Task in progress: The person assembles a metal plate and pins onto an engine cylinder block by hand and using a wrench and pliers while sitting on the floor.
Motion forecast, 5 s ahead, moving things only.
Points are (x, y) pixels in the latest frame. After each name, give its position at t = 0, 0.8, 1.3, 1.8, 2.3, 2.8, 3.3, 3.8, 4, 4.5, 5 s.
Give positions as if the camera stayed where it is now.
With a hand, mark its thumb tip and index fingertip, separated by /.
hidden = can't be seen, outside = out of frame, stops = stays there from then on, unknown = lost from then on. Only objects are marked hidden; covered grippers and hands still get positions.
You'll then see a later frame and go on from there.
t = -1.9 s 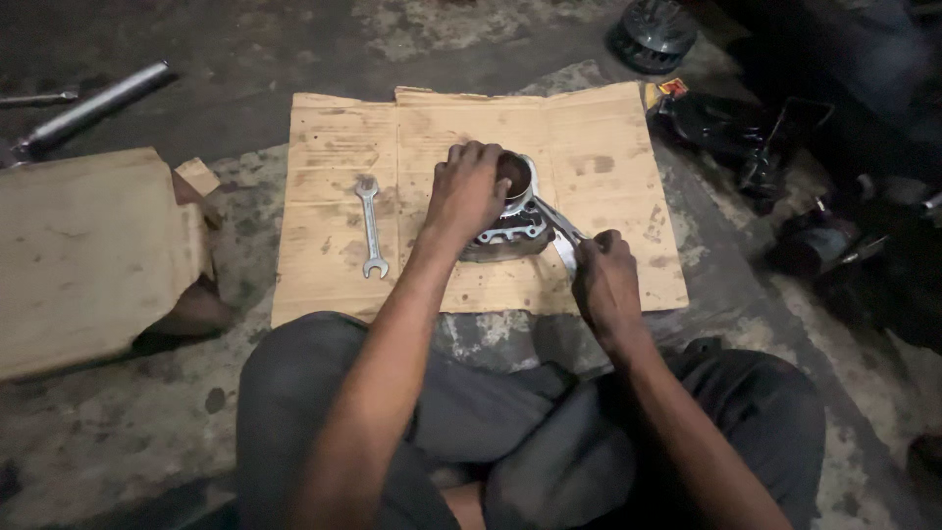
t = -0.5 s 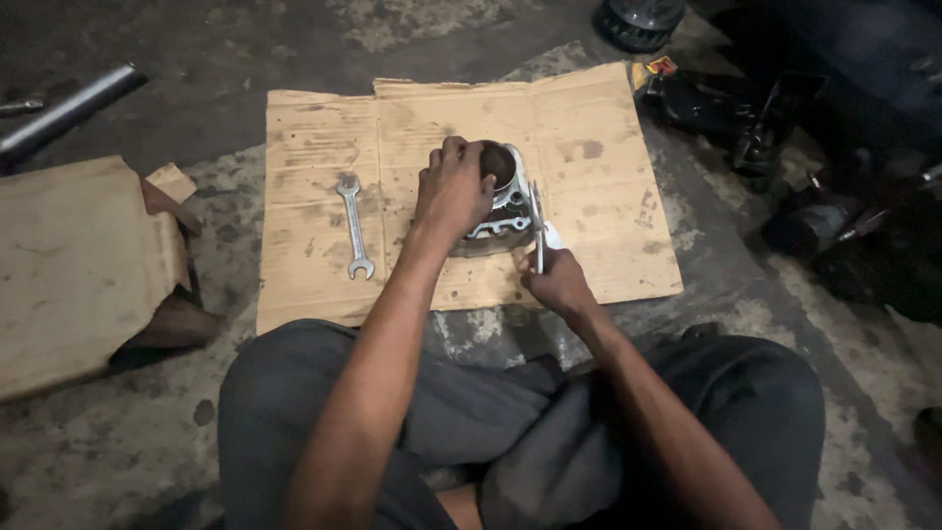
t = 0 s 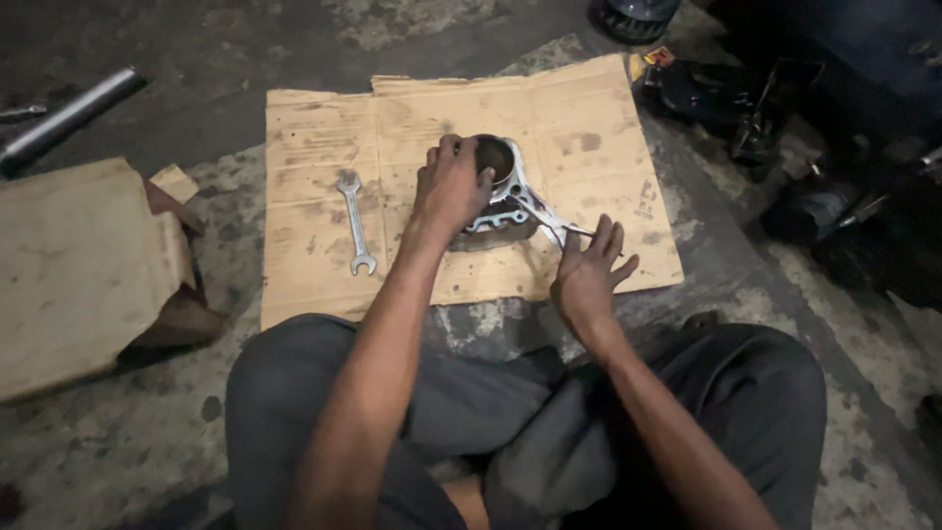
needle-nose pliers: (548, 218) (537, 212) (548, 214) (613, 203) (563, 179) (552, 184) (540, 172) (533, 162) (532, 173) (543, 164) (536, 164)
left hand: (489, 174)/(473, 143) (498, 174)/(474, 138) (506, 207)/(463, 129) (507, 204)/(462, 128) (503, 200)/(490, 124) (494, 207)/(495, 149) (534, 196)/(539, 175) (535, 191)/(528, 177) (533, 194)/(533, 175) (523, 224)/(488, 145) (518, 210)/(511, 165)
right hand: (571, 261)/(575, 231) (559, 248)/(566, 232) (572, 239)/(569, 225) (625, 247)/(628, 227) (595, 182)/(595, 183) (590, 186)/(599, 185) (569, 157)/(564, 150) (543, 89)/(539, 93) (592, 73)/(556, 114) (607, 69)/(563, 96) (609, 56)/(560, 115)

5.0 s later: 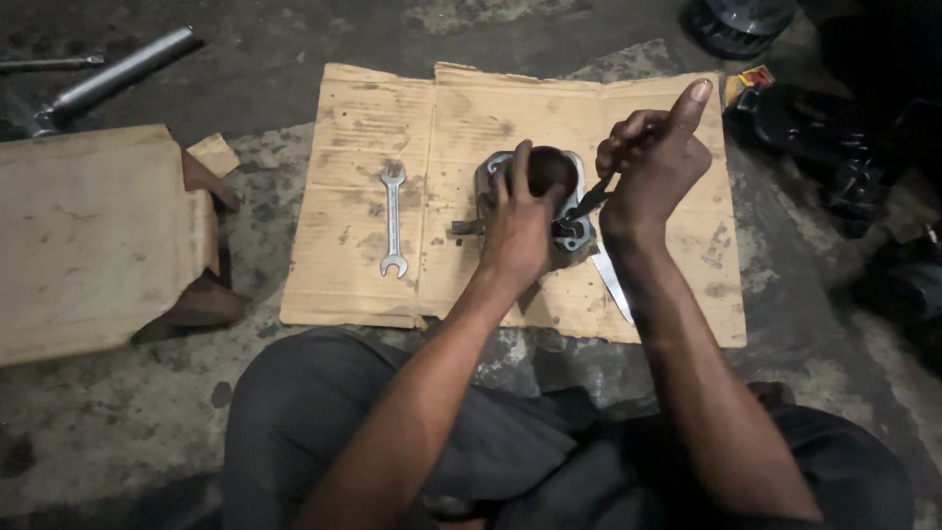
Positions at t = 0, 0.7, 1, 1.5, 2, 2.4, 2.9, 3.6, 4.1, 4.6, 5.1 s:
needle-nose pliers: (596, 194) (617, 191) (705, 176) (625, 172) (618, 219) (622, 222) (605, 226) (584, 259) (576, 260) (589, 260) (593, 253)
left hand: (563, 231)/(564, 181) (577, 255)/(559, 202) (583, 252)/(564, 189) (593, 201)/(592, 185) (592, 209)/(587, 203) (606, 201)/(606, 196) (594, 181)/(594, 186) (555, 248)/(532, 262) (574, 246)/(554, 264) (582, 244)/(582, 271) (583, 240)/(584, 265)
right hand: (712, 85)/(635, 142) (741, 89)/(678, 161) (936, 89)/(829, 128) (816, 73)/(746, 131) (631, 278)/(663, 223) (617, 274)/(647, 251) (593, 249)/(601, 280) (587, 281)/(572, 291) (581, 266)/(558, 281) (571, 302)/(584, 285) (565, 309)/(620, 246)

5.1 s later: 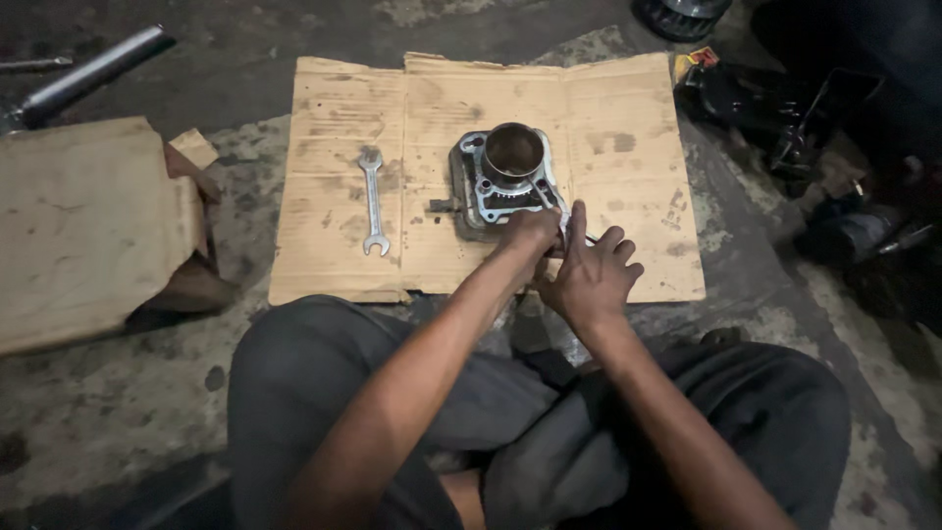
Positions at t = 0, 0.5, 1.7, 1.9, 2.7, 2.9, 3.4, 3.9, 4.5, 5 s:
needle-nose pliers: (564, 221) (564, 221) (588, 237) (577, 227) (493, 222) (497, 225) (494, 223) (509, 229) (502, 233) (524, 231)
engine cylinder block: (506, 180) (506, 180) (506, 180) (506, 183) (515, 173) (520, 174) (520, 174) (528, 174) (521, 173) (519, 181)
left hand: (554, 211)/(557, 234) (538, 199)/(522, 209) (518, 232)/(491, 116) (496, 231)/(453, 138) (490, 186)/(492, 188) (489, 196)/(482, 158) (496, 199)/(473, 162) (504, 143)/(502, 128) (494, 134)/(488, 128) (484, 189)/(511, 186)
right hand: (541, 275)/(587, 211) (577, 253)/(586, 239) (592, 257)/(616, 230) (580, 253)/(583, 255) (511, 286)/(475, 241) (504, 282)/(474, 244) (488, 234)/(468, 230) (483, 260)/(493, 261) (473, 270)/(484, 271) (530, 243)/(528, 235)

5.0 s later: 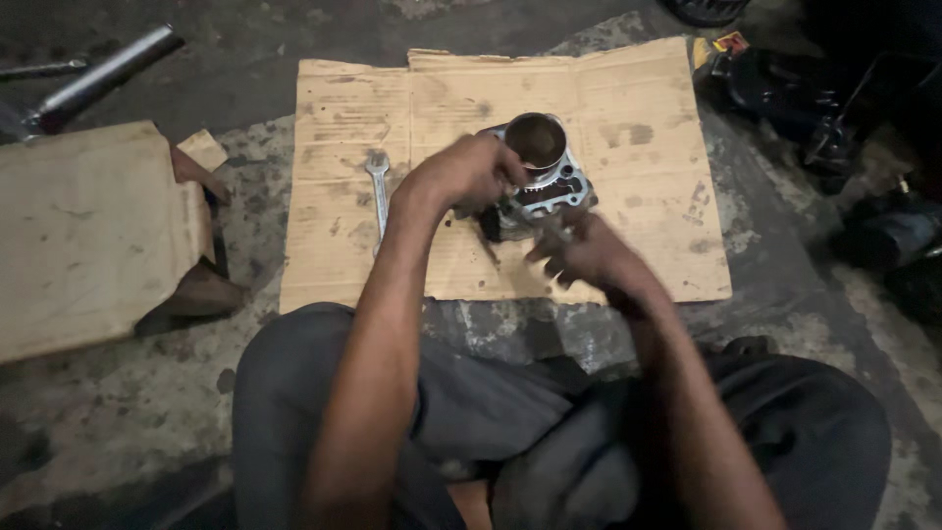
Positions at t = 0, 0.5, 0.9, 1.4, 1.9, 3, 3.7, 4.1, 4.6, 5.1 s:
needle-nose pliers: (539, 228) (563, 137) (542, 131) (542, 149) (539, 156) (546, 157) (550, 159) (665, 136) (660, 267) (660, 267)
left hand: (497, 185)/(525, 182) (551, 170)/(558, 145) (538, 132)/(536, 129) (531, 150)/(521, 164) (527, 147)/(531, 144) (538, 231)/(499, 125) (547, 232)/(501, 126) (534, 236)/(504, 122) (473, 212)/(450, 134) (506, 214)/(483, 189)
right hand: (545, 241)/(544, 232) (542, 133)/(564, 135) (565, 83)/(531, 114) (544, 103)/(527, 129) (531, 83)/(522, 84) (557, 73)/(552, 121) (582, 65)/(553, 105) (755, 12)/(695, 64) (626, 179)/(631, 176) (648, 142)/(609, 141)

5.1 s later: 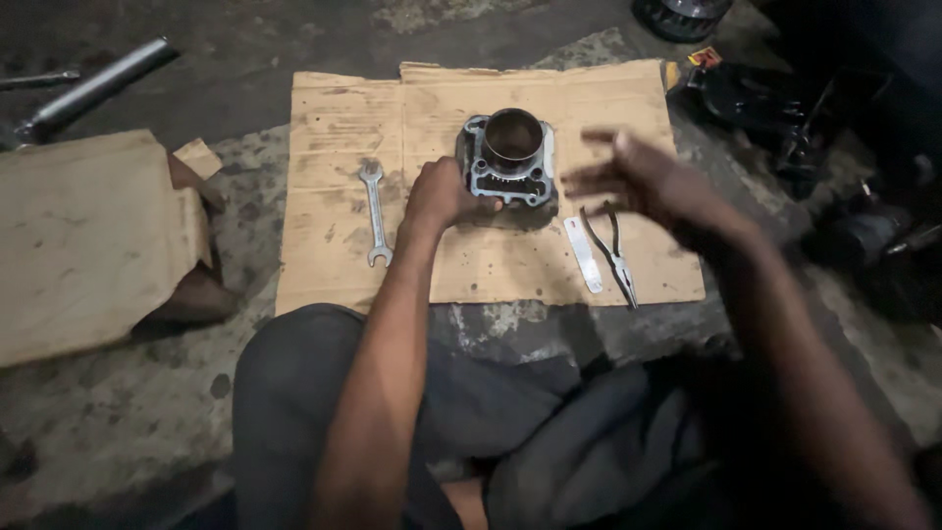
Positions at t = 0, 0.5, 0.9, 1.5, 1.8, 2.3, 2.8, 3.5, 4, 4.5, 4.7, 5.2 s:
left hand: (494, 211)/(472, 188) (472, 221)/(468, 197) (506, 210)/(510, 195) (512, 197)/(516, 194) (512, 209)/(520, 196) (522, 207)/(514, 196) (524, 210)/(509, 203) (480, 149)/(473, 145) (486, 162)/(481, 157) (542, 207)/(545, 181) (536, 213)/(538, 195) (536, 209)/(534, 198)
right hand: (624, 137)/(590, 139) (550, 217)/(543, 185) (549, 210)/(539, 185) (553, 167)/(556, 155) (569, 201)/(560, 199) (525, 272)/(521, 268) (531, 277)/(531, 275) (507, 262)/(499, 265) (524, 291)/(518, 288) (565, 258)/(561, 243) (569, 207)/(562, 177) (562, 208)/(557, 189)

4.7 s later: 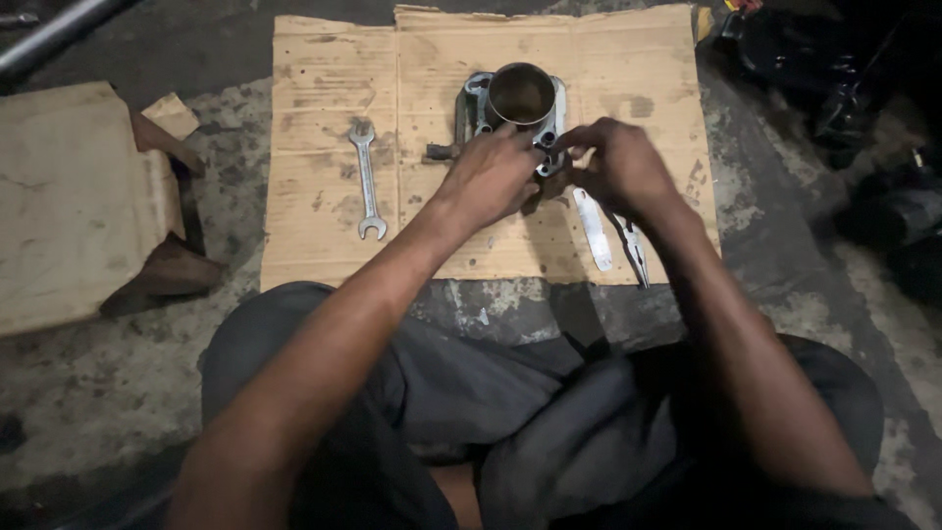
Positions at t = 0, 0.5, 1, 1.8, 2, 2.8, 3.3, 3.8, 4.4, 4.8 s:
open-end wrench: (367, 181) (367, 181) (367, 181) (367, 181) (367, 181) (367, 181) (367, 181) (371, 191) (429, 114) (557, 171)
left hand: (530, 187)/(533, 167) (531, 182)/(528, 170) (529, 178)/(532, 158) outside/(778, 510) outside/(780, 499) (788, 487)/(757, 462) (641, 434)/(645, 416) (392, 199)/(373, 182) (436, 125)/(445, 132) (533, 187)/(532, 171)
right hand: (566, 181)/(560, 147) (559, 182)/(554, 160) (556, 174)/(551, 154) (617, 112)/(633, 113) (657, 103)/(671, 106) (795, 52)/(778, 69) (702, 58)/(707, 42) (565, 221)/(576, 203) (585, 137)/(576, 145) (598, 128)/(565, 169)

